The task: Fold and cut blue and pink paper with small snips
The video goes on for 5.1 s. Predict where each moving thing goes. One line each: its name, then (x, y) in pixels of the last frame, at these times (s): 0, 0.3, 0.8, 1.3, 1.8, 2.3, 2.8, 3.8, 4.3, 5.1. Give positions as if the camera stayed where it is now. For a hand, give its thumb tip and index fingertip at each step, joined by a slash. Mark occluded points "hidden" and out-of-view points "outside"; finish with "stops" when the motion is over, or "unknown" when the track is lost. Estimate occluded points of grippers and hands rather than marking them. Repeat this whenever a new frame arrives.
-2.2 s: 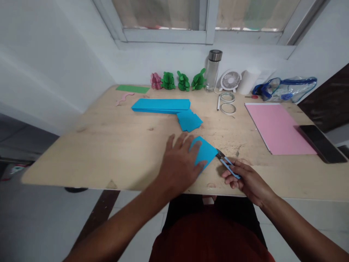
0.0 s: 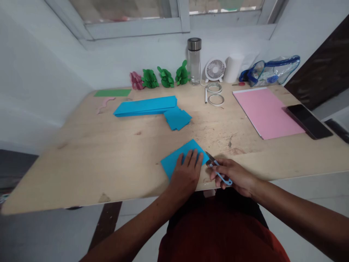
small light-blue thread snips: (218, 169) (218, 168) (217, 166) (215, 162) (213, 160) (213, 159) (213, 156) (210, 154) (212, 156) (210, 153)
left hand: (196, 168)/(202, 155) (194, 169)/(201, 156) (198, 164)/(197, 148) (199, 166)/(198, 148) (200, 166)/(198, 148) (201, 168)/(198, 148) (202, 168)/(197, 148) (196, 166)/(197, 158) (200, 163)/(198, 157) (203, 165)/(200, 154)
right hand: (211, 168)/(211, 169) (212, 167)/(214, 169) (211, 165)/(211, 167) (210, 164)/(214, 172) (210, 163)/(214, 172) (209, 160)/(214, 170) (209, 159)/(213, 167) (208, 158)/(206, 153) (208, 155)/(206, 153) (208, 159)/(202, 153)

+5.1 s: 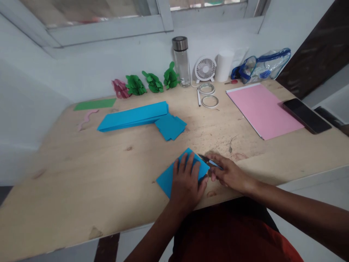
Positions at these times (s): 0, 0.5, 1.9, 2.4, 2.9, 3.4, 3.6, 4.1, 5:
small light-blue thread snips: (211, 163) (211, 162) (206, 156) (201, 153) (222, 150) (219, 156) (220, 150) (219, 146) (210, 168)
left hand: (205, 177)/(200, 164) (206, 178)/(196, 157) (207, 180)/(198, 158) (207, 180)/(198, 158) (203, 178)/(198, 158) (184, 200)/(186, 186) (183, 203)/(187, 193) (183, 210)/(187, 199) (165, 187)/(162, 181)
right hand: (209, 170)/(203, 164) (209, 169)/(203, 166) (203, 159)/(198, 148) (201, 151)/(195, 143) (219, 153)/(216, 142) (221, 163)/(214, 147) (222, 158)/(215, 142) (224, 154)/(217, 140) (213, 173)/(207, 170)

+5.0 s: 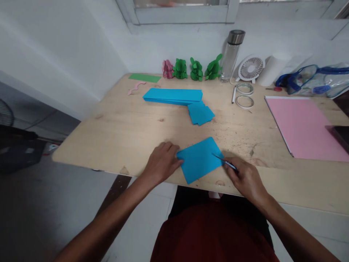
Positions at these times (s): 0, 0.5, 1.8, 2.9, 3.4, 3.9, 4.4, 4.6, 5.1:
blue rectangular paper sheet: (200, 159) (203, 159) (205, 170) (203, 173) (204, 176) (202, 175) (204, 174) stops
small light-blue thread snips: (225, 162) (223, 166) (247, 152) stops
left hand: (181, 161)/(180, 155) (182, 156)/(179, 155) (174, 181)/(182, 171) (187, 179)/(196, 174) (189, 181)/(196, 174) (190, 181)/(195, 175) (189, 180)/(196, 176) (189, 180)/(196, 176) (188, 176)/(195, 172)
right hand: (227, 166)/(222, 162) (225, 169)/(220, 165) (220, 186)/(212, 181) (222, 188)/(214, 182) (222, 189)/(213, 181) (208, 211)/(199, 196) (200, 202)/(196, 193) (200, 201)/(196, 193) (234, 184)/(220, 172)

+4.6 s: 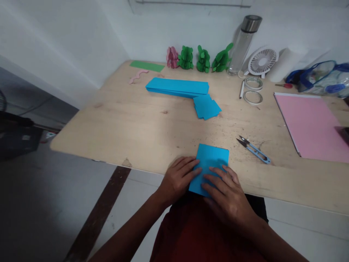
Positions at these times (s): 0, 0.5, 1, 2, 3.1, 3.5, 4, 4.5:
blue rectangular paper sheet: (210, 170) (211, 167) (212, 162) stops
left hand: (195, 175)/(202, 172) (194, 171)/(202, 168) (195, 170)/(202, 168) (195, 165)/(200, 159) (194, 167)/(201, 161) stops
right hand: (206, 196)/(202, 188) (241, 182)/(228, 168) (228, 178)/(223, 178) (225, 166)/(230, 175) (224, 168)/(220, 159) stops

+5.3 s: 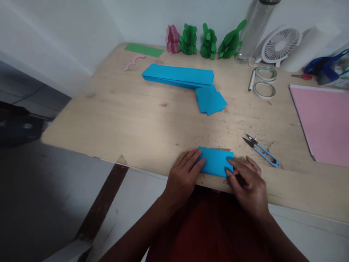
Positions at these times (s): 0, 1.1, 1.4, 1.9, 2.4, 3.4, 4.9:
right hand: (228, 172)/(226, 162) (229, 172)/(226, 163) (230, 172)/(227, 164) (232, 173)/(230, 163) (211, 186)/(205, 176) (239, 180)/(239, 163) (239, 193)/(233, 181)

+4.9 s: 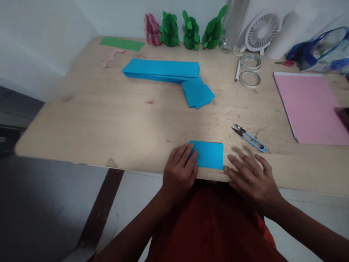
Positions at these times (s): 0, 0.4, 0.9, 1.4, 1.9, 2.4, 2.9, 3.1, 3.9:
blue rectangular paper sheet: (207, 155) (207, 154) (206, 154) (206, 154) (206, 155) (211, 167) (208, 162) (209, 160) (208, 158)
left hand: (194, 164)/(200, 152) (194, 164)/(200, 153) (203, 182)/(205, 167) (186, 178)/(189, 164) (191, 161)/(189, 142) (193, 180)/(201, 172) (192, 178)/(199, 172) (192, 175)/(196, 167) (202, 176)/(204, 160)
right hand: (231, 180)/(225, 170) (217, 182)/(210, 170) (218, 179)/(210, 171) (218, 179)/(211, 170) (220, 177)/(214, 164) (228, 173)/(232, 154) (227, 173)/(225, 170) (225, 172)/(223, 166) (223, 163)/(226, 163)

